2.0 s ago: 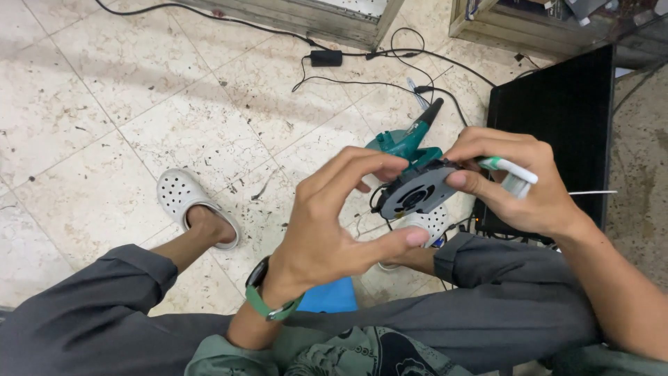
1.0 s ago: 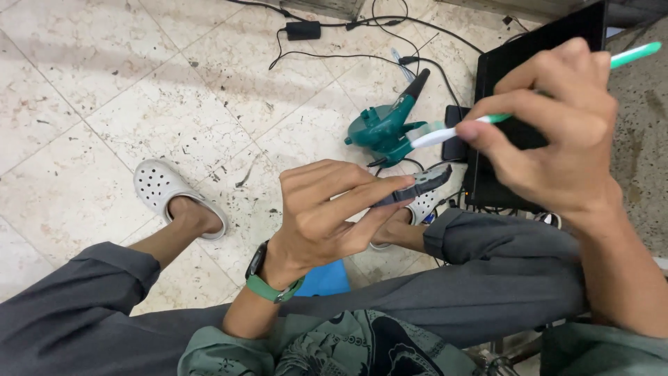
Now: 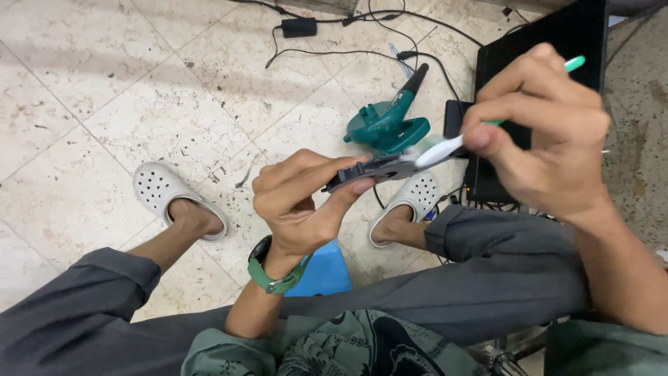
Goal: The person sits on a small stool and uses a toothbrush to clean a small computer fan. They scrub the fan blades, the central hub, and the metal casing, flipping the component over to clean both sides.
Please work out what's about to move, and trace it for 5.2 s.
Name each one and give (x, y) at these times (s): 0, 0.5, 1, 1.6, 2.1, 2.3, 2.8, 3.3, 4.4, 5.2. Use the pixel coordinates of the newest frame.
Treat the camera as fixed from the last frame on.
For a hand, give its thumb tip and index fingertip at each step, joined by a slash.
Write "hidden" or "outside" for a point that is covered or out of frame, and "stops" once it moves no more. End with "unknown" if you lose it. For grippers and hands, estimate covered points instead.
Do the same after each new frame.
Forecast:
grey and black laptop fan: (373, 171) (378, 161) (391, 150) (402, 163) (368, 146) (363, 149) (364, 153) (369, 151) (364, 144) (365, 144)
green and white toothbrush: (499, 119) (487, 129) (499, 136) (475, 139) (440, 175) (421, 189) (421, 191) (442, 159) (446, 151) (446, 151)
left hand: (372, 181)/(359, 161) (356, 173)/(343, 153) (357, 160)/(345, 145) (382, 190)/(425, 128) (322, 185)/(394, 110) (311, 183)/(386, 106) (314, 141)/(392, 107) (339, 131)/(399, 107) (325, 132)/(388, 95) (340, 142)/(388, 99)
right hand: (461, 132)/(457, 125) (475, 125)/(469, 139) (440, 158)/(435, 123) (439, 165)/(420, 109) (417, 176)/(422, 161) (400, 184)/(408, 173) (398, 189)/(401, 187) (401, 175)/(410, 172) (395, 162)/(409, 151) (405, 148)/(409, 134)

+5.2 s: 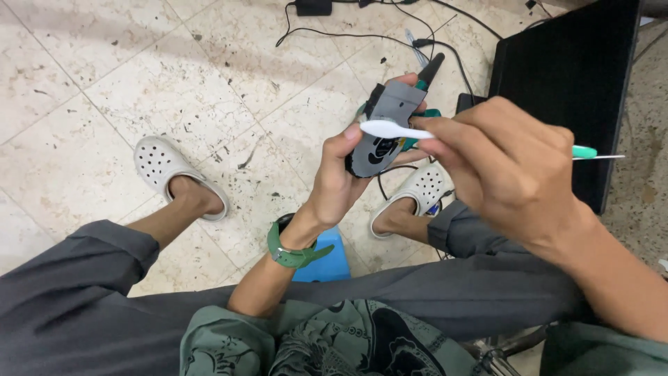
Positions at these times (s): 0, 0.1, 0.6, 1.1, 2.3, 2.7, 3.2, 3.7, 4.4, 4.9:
grey and black laptop fan: (384, 127) (389, 130) (395, 144) (401, 135) (376, 135) (364, 133) (349, 101) (333, 98) (409, 152) (427, 161)
green and white toothbrush: (472, 140) (478, 127) (516, 82) (478, 114) (456, 148) (448, 147) (460, 139) (441, 152) (484, 120) (600, 119)
left hand: (360, 123)/(411, 81) (369, 127)/(414, 83) (364, 131)/(429, 91) (403, 154)/(410, 117) (375, 130)/(382, 125) (357, 122)/(377, 106) (353, 104)/(339, 77) (339, 101)/(319, 77) (401, 147)/(410, 154) (419, 161)/(370, 193)
right hand: (429, 134)/(433, 120) (441, 124)/(448, 106) (488, 106)/(486, 77) (446, 139)/(448, 127) (451, 148)/(437, 155) (447, 152)/(430, 156) (436, 147)/(428, 137) (406, 173)/(410, 151) (440, 127)/(476, 122) (566, 132)/(538, 141)

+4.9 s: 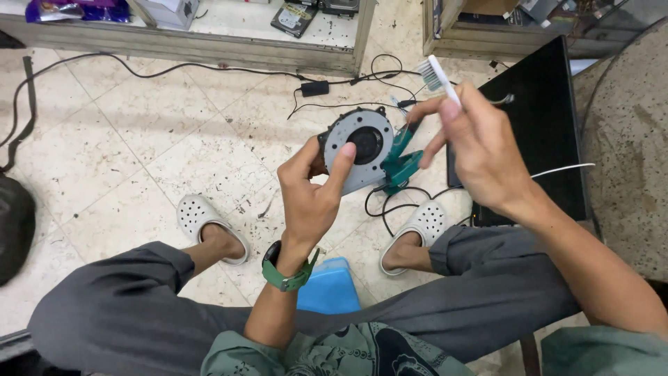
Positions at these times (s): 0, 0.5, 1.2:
grey and black laptop fan: (358, 149) (398, 174) (348, 169)
green and white toothbrush: (456, 104) (507, 168) (462, 214)
left hand: (350, 148)/(325, 178) (380, 172)/(347, 206) (332, 162)/(329, 192)
right hand: (432, 114)/(433, 128) (450, 167)/(474, 171) (435, 218)/(431, 202)

